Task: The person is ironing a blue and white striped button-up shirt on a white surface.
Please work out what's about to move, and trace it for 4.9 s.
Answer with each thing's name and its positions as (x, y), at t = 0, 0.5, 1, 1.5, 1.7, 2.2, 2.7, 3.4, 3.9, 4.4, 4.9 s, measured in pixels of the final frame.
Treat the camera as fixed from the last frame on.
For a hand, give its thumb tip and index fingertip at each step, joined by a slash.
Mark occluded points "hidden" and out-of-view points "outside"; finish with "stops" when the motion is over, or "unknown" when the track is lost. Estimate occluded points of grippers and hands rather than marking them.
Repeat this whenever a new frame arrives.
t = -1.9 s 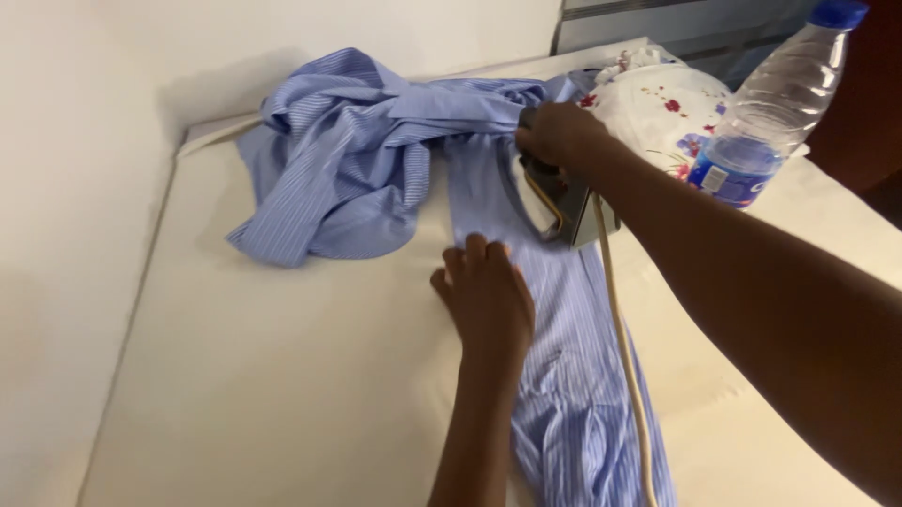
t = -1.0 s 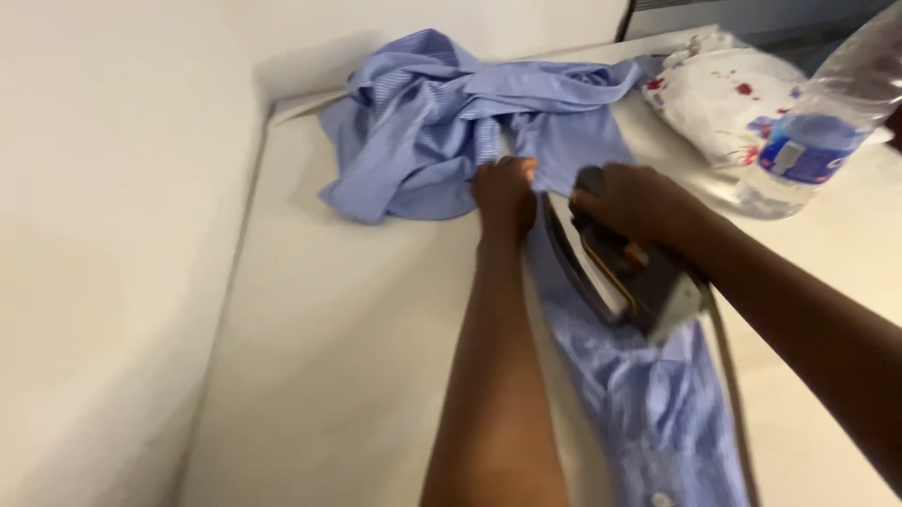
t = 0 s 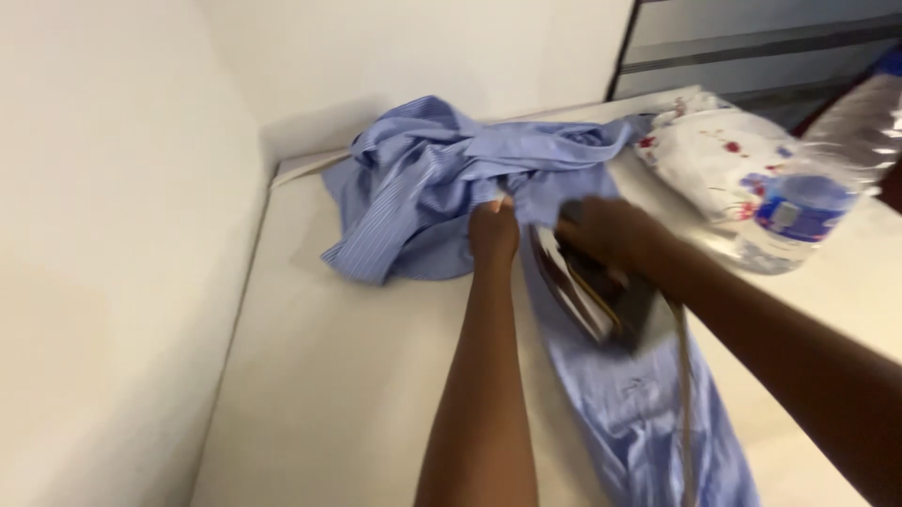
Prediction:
dark grey clothes iron: (599, 282) (647, 259) (608, 226) (585, 259) (659, 328) outside outside outside outside outside outside
left hand: (506, 200)/(503, 214) (571, 218)/(563, 193) (511, 163)/(507, 149) (511, 198)/(517, 176) (517, 249)/(527, 226) (613, 374)/(621, 354) (631, 327)/(636, 298) (640, 310)/(630, 273) (641, 391)/(655, 378) (624, 370)/(638, 296) (582, 401)/(555, 346)
right hand: (558, 230)/(577, 225) (614, 202)/(639, 208) (573, 181)/(588, 178) (550, 212)/(564, 210) (601, 273)/(622, 264) (691, 439)/(734, 442) outside (722, 488)/(768, 505) outside outside (732, 505)/outside

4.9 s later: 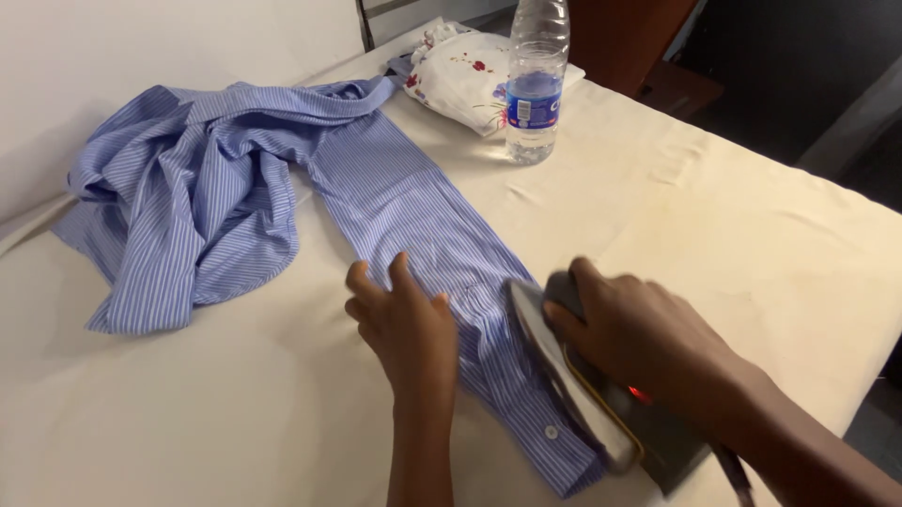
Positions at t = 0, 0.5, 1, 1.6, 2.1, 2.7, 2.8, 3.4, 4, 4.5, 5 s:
dark grey clothes iron: (606, 387) (554, 407) (522, 409) (479, 371) (482, 385) (570, 290) (609, 347) (655, 372) (559, 226) (527, 227) (576, 215)
blue and white striped shirt: (268, 162) (273, 163) (266, 168) (265, 169) (266, 174) (271, 177) (275, 175) (285, 182) (290, 183) (282, 179) (268, 176)
left hand: (438, 297)/(396, 259) (411, 293)/(360, 254) (401, 285)/(353, 241) (377, 265)/(360, 241) (380, 276)/(352, 234) (392, 256)/(354, 200) (397, 257)/(354, 203) (472, 232)/(475, 212) (442, 185)/(443, 183) (417, 148)/(419, 153) (393, 160)/(396, 167)
right hand: (552, 311)/(585, 315) (521, 341)/(557, 329) (480, 357)/(497, 318) (428, 323)/(458, 302) (453, 332)/(479, 300) (517, 237)/(565, 224) (538, 292)/(580, 280) (573, 325)/(608, 319) (496, 221)/(531, 218) (489, 216)/(524, 206) (540, 201)/(573, 188)

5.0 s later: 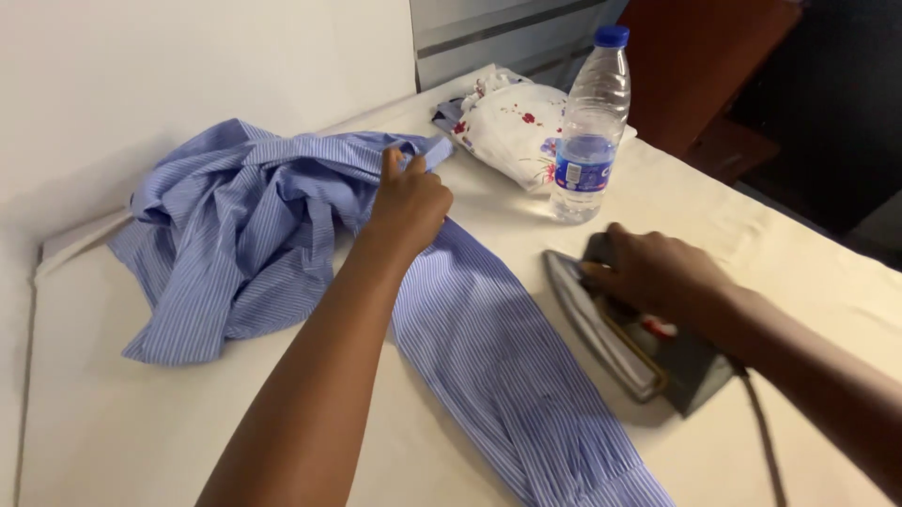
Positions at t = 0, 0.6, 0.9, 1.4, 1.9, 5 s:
dark grey clothes iron: (641, 327) (691, 372) stops
blue and white striped shirt: (303, 218) (342, 254) (361, 266) (400, 222) (273, 163) (266, 250)
left hand: (430, 210)/(432, 217) (512, 337)/(522, 328) (494, 378)/(527, 379) (351, 125)/(322, 121) outside (421, 397)/(396, 383)
right hand: (583, 272)/(617, 258) (479, 223)/(488, 257) (481, 256)/(491, 217) (471, 149)/(431, 49) (421, 162)/(443, 169) (570, 393)/(538, 350)

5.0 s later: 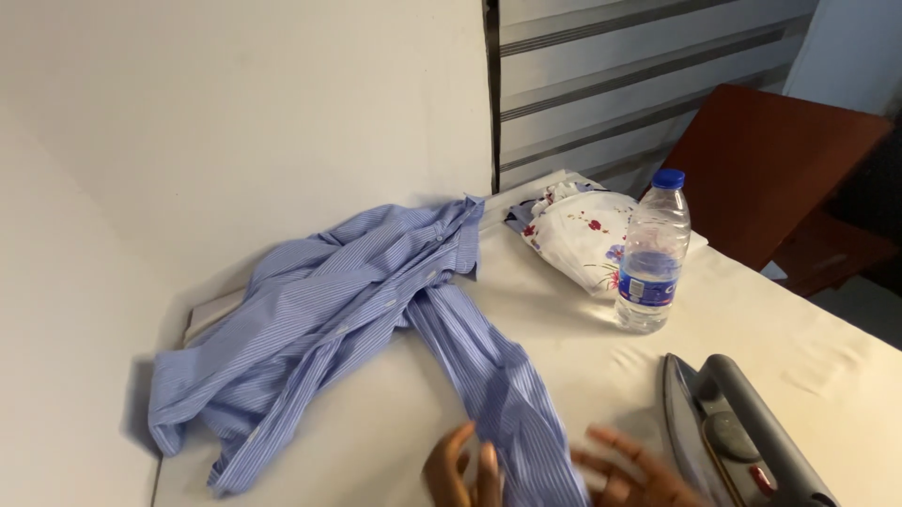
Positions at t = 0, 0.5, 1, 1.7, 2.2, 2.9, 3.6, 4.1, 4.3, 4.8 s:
left hand: (487, 445)/(466, 430) (474, 477)/(436, 456) outside (515, 504)/(505, 491) outside/(486, 496) outside/(501, 495) outside/(499, 494) outside/(491, 493) outside/(491, 501) outside/(479, 495)
right hand: (629, 459)/(599, 416) outside/(541, 501) outside (528, 503)/(532, 481) outside/(527, 492) (514, 501)/(533, 481) (515, 506)/(542, 485) outside/(524, 467) outside/(517, 462) outside/(525, 460)

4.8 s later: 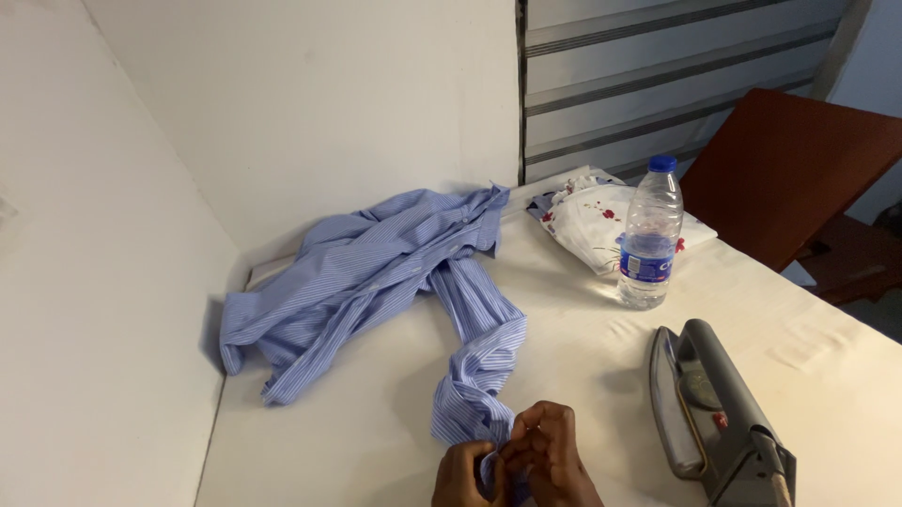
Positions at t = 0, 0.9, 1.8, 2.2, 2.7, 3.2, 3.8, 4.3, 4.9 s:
dark grey clothes iron: (715, 414) (715, 414) (715, 414) (715, 414) (715, 414) (715, 414) (715, 414) (722, 401) (777, 316)
blue and white striped shirt: (395, 276) (400, 269) (397, 274) (401, 276) (408, 279) (399, 295) (402, 291) (413, 286) (437, 272)
right hand: (533, 457)/(528, 416) (523, 467)/(519, 421) (508, 458)/(504, 439) (503, 438)/(497, 433) (511, 437)/(511, 423) (536, 434)/(529, 403) (533, 432)/(530, 399) (720, 360)/(712, 304) (772, 346)/(809, 276)

